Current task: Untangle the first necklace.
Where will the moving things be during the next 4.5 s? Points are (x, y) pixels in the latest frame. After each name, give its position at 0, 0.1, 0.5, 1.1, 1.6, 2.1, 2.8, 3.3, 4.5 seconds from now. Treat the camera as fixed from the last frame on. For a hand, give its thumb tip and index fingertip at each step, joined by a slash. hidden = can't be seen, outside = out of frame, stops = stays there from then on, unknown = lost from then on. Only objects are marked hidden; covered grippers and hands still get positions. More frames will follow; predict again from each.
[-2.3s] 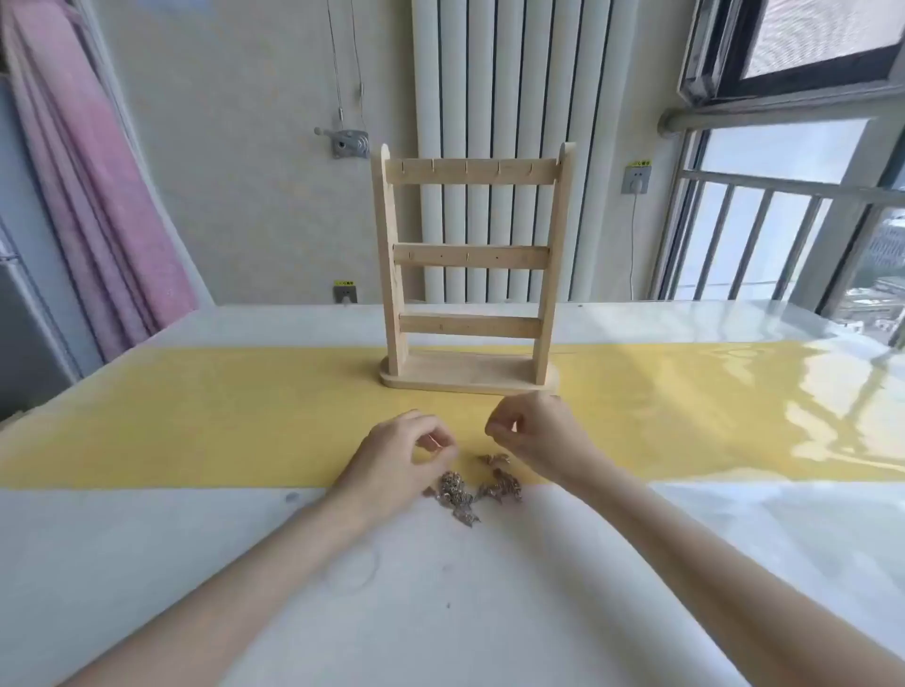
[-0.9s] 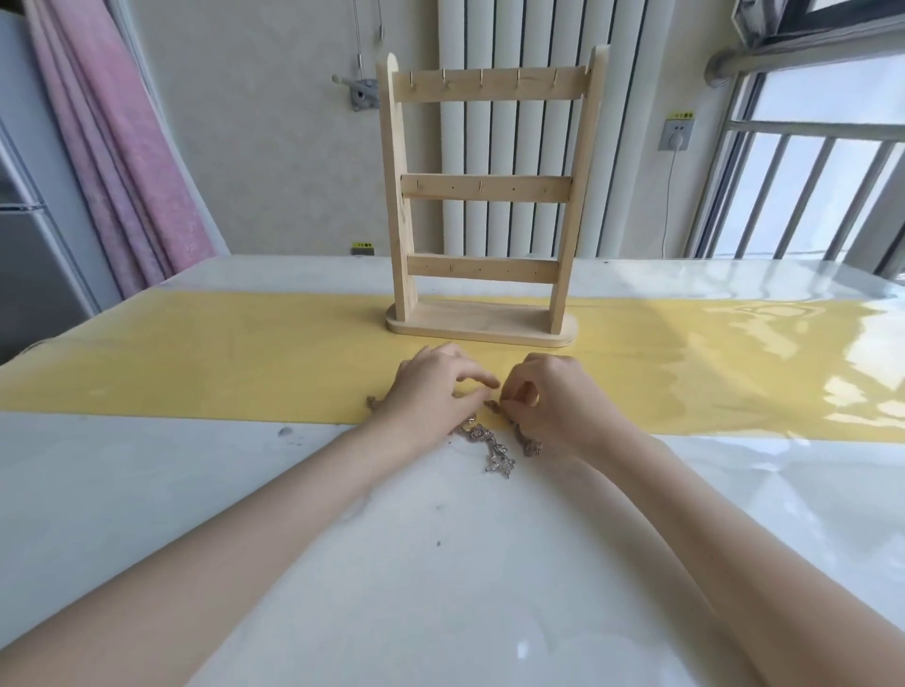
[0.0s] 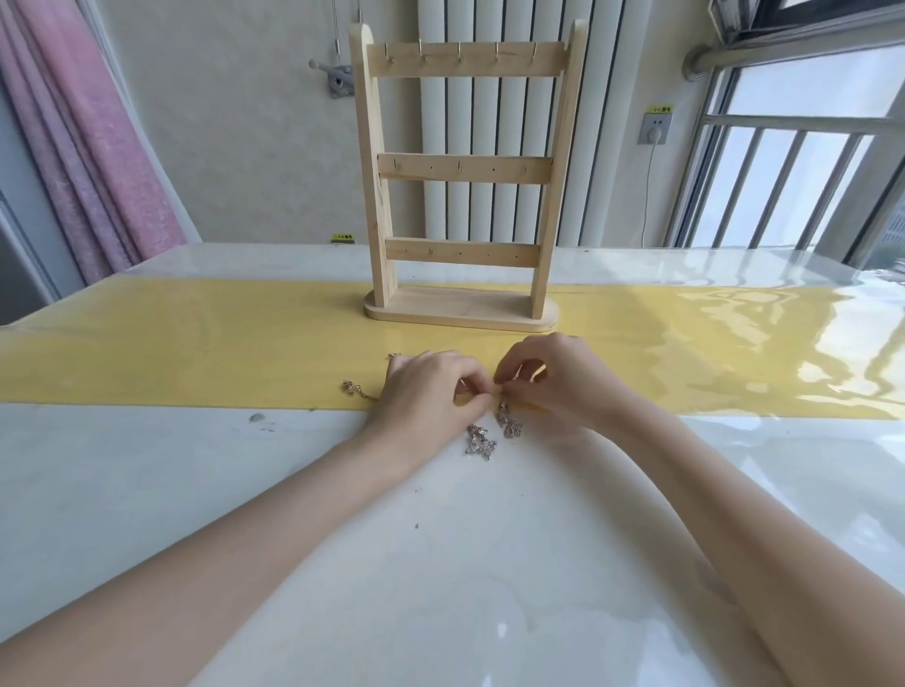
thin silver chain necklace: (506, 415) (508, 417) (503, 393) (488, 396) (498, 384) (489, 360) (482, 368) (483, 369) (477, 384)
left hand: (491, 388)/(497, 396) (500, 389)/(508, 388) (493, 382)/(500, 382) (477, 373)/(472, 349) (493, 372)/(496, 371) (485, 347)/(472, 352) (471, 354)/(478, 344) (481, 354)/(484, 355) (487, 359)/(487, 357)
right hand: (510, 385)/(497, 384) (514, 380)/(500, 375) (498, 365)/(494, 377) (480, 379)/(486, 385) (494, 360)/(497, 371) (487, 344)/(499, 353) (489, 354)/(491, 349) (487, 354)/(486, 348) (475, 372)/(480, 345)

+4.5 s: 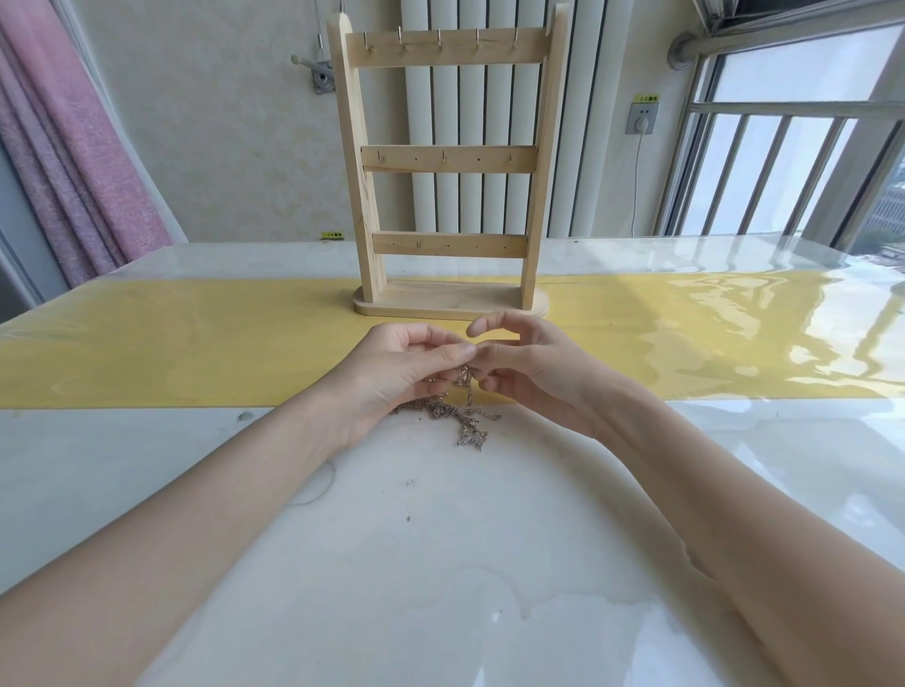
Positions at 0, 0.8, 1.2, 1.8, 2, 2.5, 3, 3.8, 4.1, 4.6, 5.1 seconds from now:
left hand: (475, 350)/(476, 349) (464, 373)/(467, 368) (473, 340)/(467, 344) (474, 351)/(469, 333) (470, 332)/(467, 321) (464, 348)/(468, 344) (465, 342)/(467, 342) (467, 372)/(477, 360) (475, 366)/(472, 360) (470, 340)/(471, 346) (463, 350)/(456, 353)
right hand: (464, 364)/(468, 336) (467, 371)/(478, 344) (473, 353)/(487, 328) (470, 347)/(479, 319) (469, 347)/(475, 319) (473, 347)/(479, 318) (470, 355)/(473, 325) (474, 367)/(477, 348) (475, 361)/(472, 339) (477, 334)/(473, 307) (465, 363)/(469, 338)

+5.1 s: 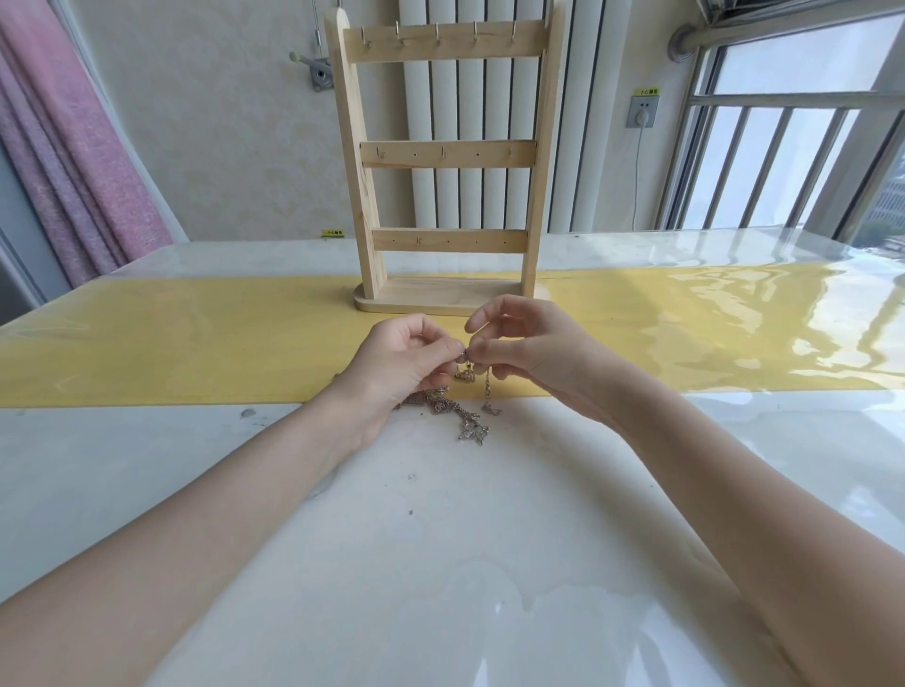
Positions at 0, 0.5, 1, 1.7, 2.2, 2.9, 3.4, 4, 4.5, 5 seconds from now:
thin silver chain necklace: (468, 367) (474, 363) (463, 367) (449, 351) (461, 344) (474, 349) (463, 348) (472, 354) (469, 356) (463, 351)
left hand: (464, 345)/(456, 348) (468, 355)/(475, 346) (464, 359)/(465, 356) (448, 333)/(447, 339) (457, 335)/(453, 333) (476, 351)/(472, 355) (469, 328)/(478, 344) (467, 337)/(469, 323) (468, 330)/(467, 334) (468, 321)/(454, 309)
right hand: (466, 358)/(469, 333) (470, 347)/(477, 320) (466, 351)/(471, 322) (455, 350)/(460, 358) (464, 336)/(467, 345) (476, 342)/(494, 355) (465, 346)/(489, 354) (471, 337)/(504, 349) (469, 335)/(479, 354) (463, 331)/(485, 348)

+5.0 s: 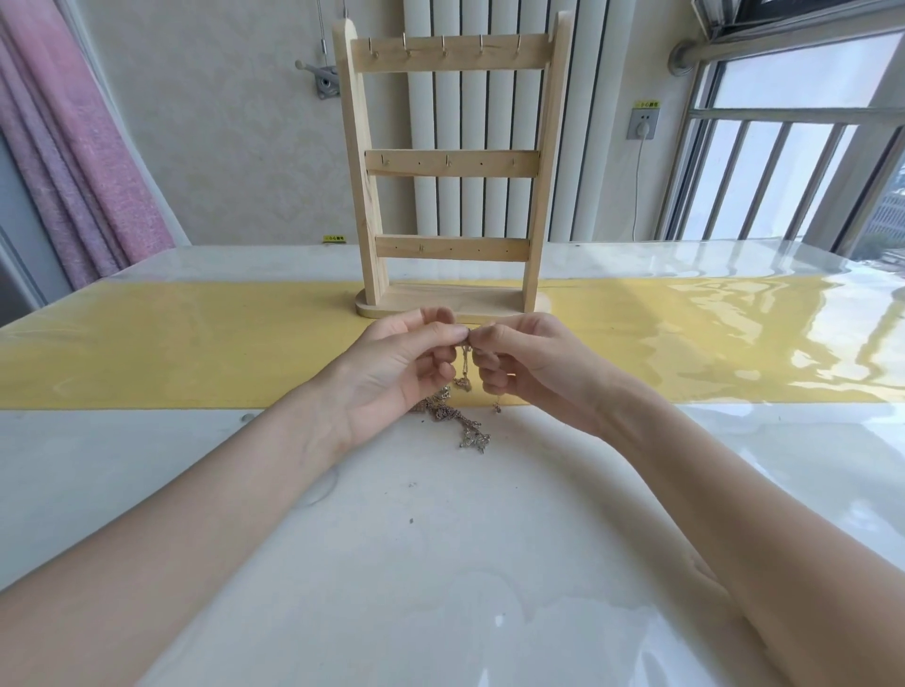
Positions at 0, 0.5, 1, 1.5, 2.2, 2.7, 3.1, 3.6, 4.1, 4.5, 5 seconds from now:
thin silver chain necklace: (465, 358) (463, 360) (468, 360) (466, 340) (475, 327) (474, 336) (464, 344) (472, 350) (471, 343) (471, 345) (467, 336)
left hand: (470, 329)/(456, 316) (461, 345)/(459, 339) (469, 360)/(466, 343) (456, 337)/(459, 331) (465, 332)/(473, 344) (466, 337)/(474, 335) (457, 333)/(461, 336) (471, 354)/(472, 352) (473, 332)/(478, 339) (466, 337)/(464, 343) (461, 319)/(452, 321)
right hand: (466, 338)/(487, 356) (466, 356)/(471, 373) (465, 350)/(485, 361) (467, 344)/(480, 355) (486, 322)/(489, 323) (476, 329)/(475, 320) (462, 343)/(466, 353) (467, 332)/(477, 344) (471, 329)/(483, 325) (474, 343)/(480, 314) (475, 324)/(482, 301)

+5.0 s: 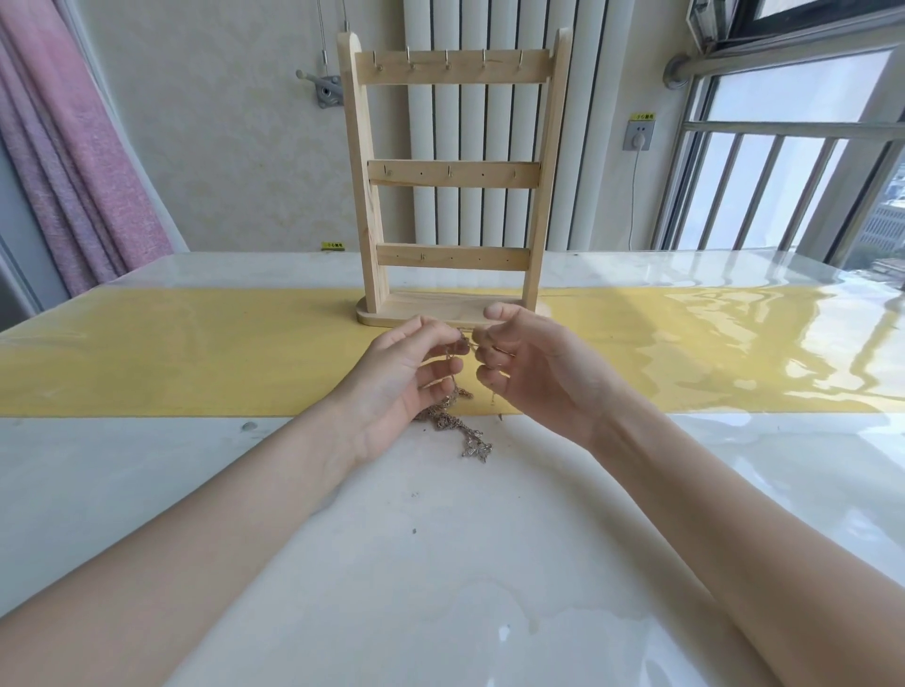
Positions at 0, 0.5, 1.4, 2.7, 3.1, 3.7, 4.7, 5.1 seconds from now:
thin silver chain necklace: (470, 346) (477, 354) (472, 357) (457, 364) (462, 368) (469, 361) (477, 338) (471, 356)
left hand: (463, 328)/(456, 330) (473, 353)/(468, 361) (474, 340)/(466, 327) (461, 346)/(470, 352) (466, 348)/(470, 359) (439, 320)/(439, 325) (429, 340)/(441, 337) (468, 347)/(478, 340)
right hand: (478, 334)/(485, 311) (475, 339)/(482, 338) (475, 352)/(482, 347) (467, 341)/(470, 363) (466, 355)/(467, 368) (470, 358)/(484, 368) (496, 323)/(504, 316) (475, 347)/(481, 335)

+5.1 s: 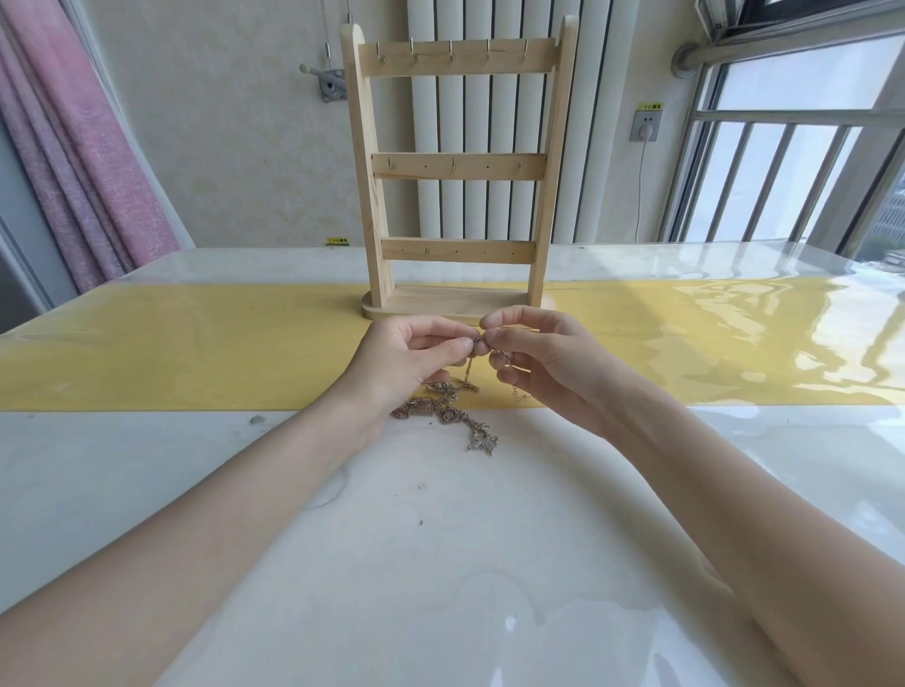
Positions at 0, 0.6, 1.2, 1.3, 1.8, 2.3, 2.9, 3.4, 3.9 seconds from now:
left hand: (473, 340)/(483, 333) (463, 333)/(474, 321) (462, 332)/(469, 319) (466, 336)/(472, 328) (465, 330)/(473, 329) (469, 336)/(474, 341) (476, 337)/(471, 317) (479, 333)/(466, 303) (472, 334)/(478, 328)
right hand: (480, 340)/(486, 328) (476, 333)/(485, 334) (465, 341)/(461, 347) (469, 342)/(472, 351) (477, 340)/(488, 347) (481, 340)/(495, 347) (473, 342)/(481, 351) (480, 331)/(486, 335) (479, 334)/(484, 343)

